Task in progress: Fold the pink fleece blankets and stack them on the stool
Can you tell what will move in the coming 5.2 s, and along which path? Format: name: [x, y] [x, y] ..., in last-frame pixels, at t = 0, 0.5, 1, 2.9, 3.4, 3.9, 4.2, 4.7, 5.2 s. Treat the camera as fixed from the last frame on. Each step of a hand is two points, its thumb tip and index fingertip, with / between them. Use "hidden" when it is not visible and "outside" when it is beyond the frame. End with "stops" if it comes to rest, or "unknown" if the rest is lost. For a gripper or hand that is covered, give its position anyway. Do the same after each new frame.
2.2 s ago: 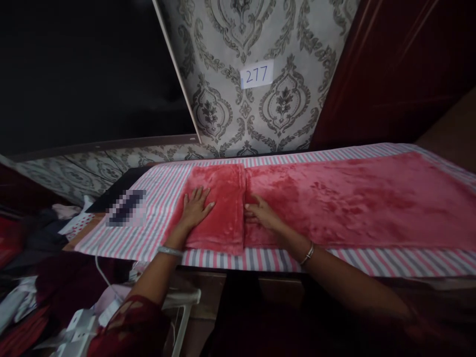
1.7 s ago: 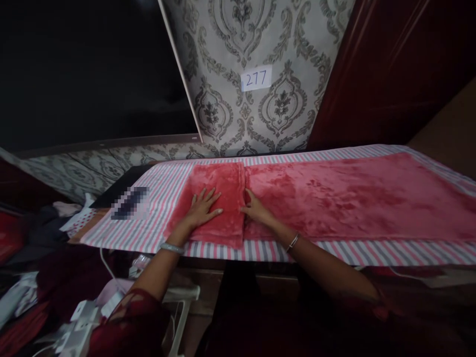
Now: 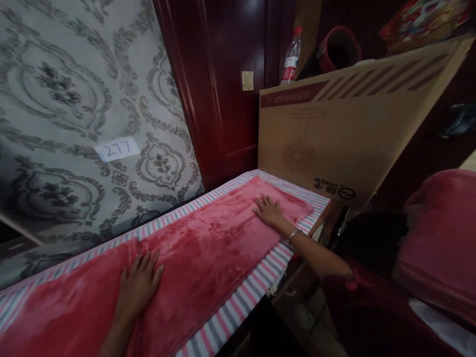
left hand: [156, 268]/[156, 253] [155, 272]/[155, 257] [154, 274]/[153, 260] [160, 249]/[158, 239] unknown
right hand: [252, 210]/[253, 200] [264, 190]/[267, 184] [255, 188]/[254, 183] [267, 184]/[268, 183] [230, 232]/[227, 219] [283, 204]/[285, 196] [213, 276]/[203, 258] [281, 220]/[280, 211] [211, 260]/[204, 242]

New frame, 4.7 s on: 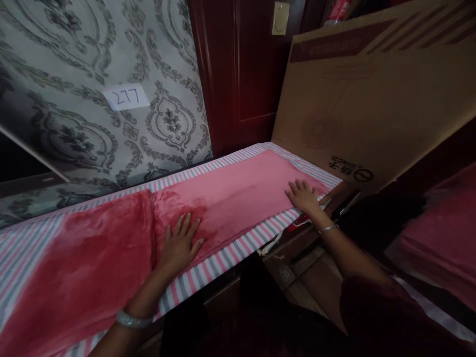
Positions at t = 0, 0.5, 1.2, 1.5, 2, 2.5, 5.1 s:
right hand: [284, 191]/[285, 184] [213, 216]/[208, 201] [276, 180]/[274, 178] [271, 188]/[270, 183] [272, 185]/[271, 182] [281, 175]/[276, 172] [285, 159]/[283, 156]

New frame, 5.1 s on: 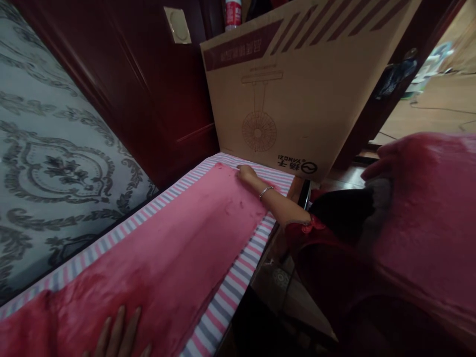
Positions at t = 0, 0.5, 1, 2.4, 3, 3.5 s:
pink fleece blanket: [156, 273] [162, 268] hidden [182, 248] [159, 262] [149, 273]
right hand: [239, 174]/[236, 170] [222, 169]/[225, 169] unknown

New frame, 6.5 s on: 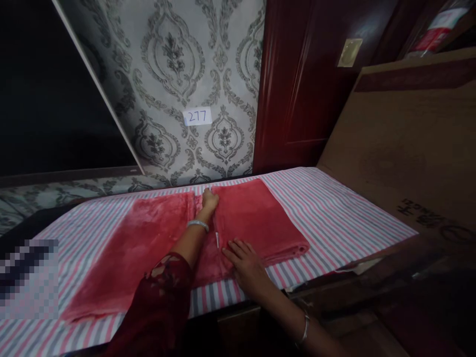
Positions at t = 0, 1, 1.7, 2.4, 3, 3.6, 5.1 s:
right hand: [233, 267]/[221, 251] [245, 240]/[245, 220] unknown

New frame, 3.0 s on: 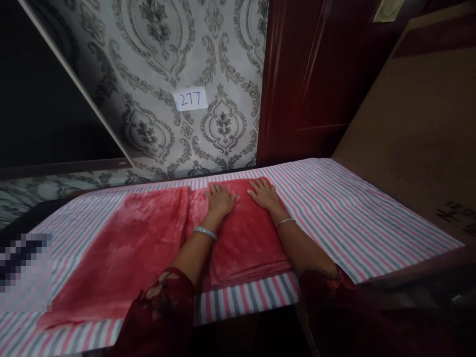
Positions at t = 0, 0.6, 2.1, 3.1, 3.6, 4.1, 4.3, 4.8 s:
left hand: [237, 195]/[226, 186] [239, 205]/[226, 193] [164, 262]/[170, 246] [174, 230]/[179, 220] [185, 226]/[185, 212] unknown
right hand: [248, 190]/[250, 181] [248, 190]/[250, 181] [259, 226]/[259, 210] stops

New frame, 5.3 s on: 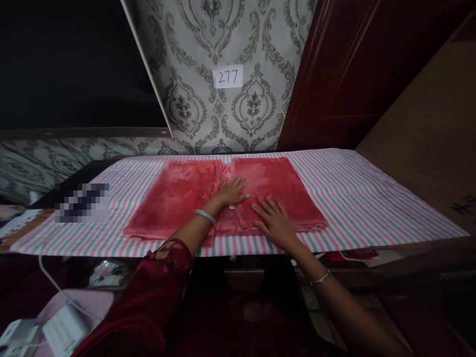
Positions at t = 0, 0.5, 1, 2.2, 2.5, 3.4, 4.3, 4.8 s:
pink fleece blanket: [226, 195] [227, 197] [227, 194] [224, 198] [223, 197] [270, 197] [273, 190] [273, 190]
left hand: [248, 197]/[246, 182] [250, 229]/[253, 223] [244, 222]/[245, 225] [146, 211]/[147, 209] unknown
right hand: [255, 222]/[251, 206] [270, 221]/[265, 211] [317, 222]/[309, 217] [205, 238]/[197, 218] [205, 239]/[200, 220] [305, 189]/[292, 191] [314, 184]/[307, 179] [311, 197]/[314, 181]

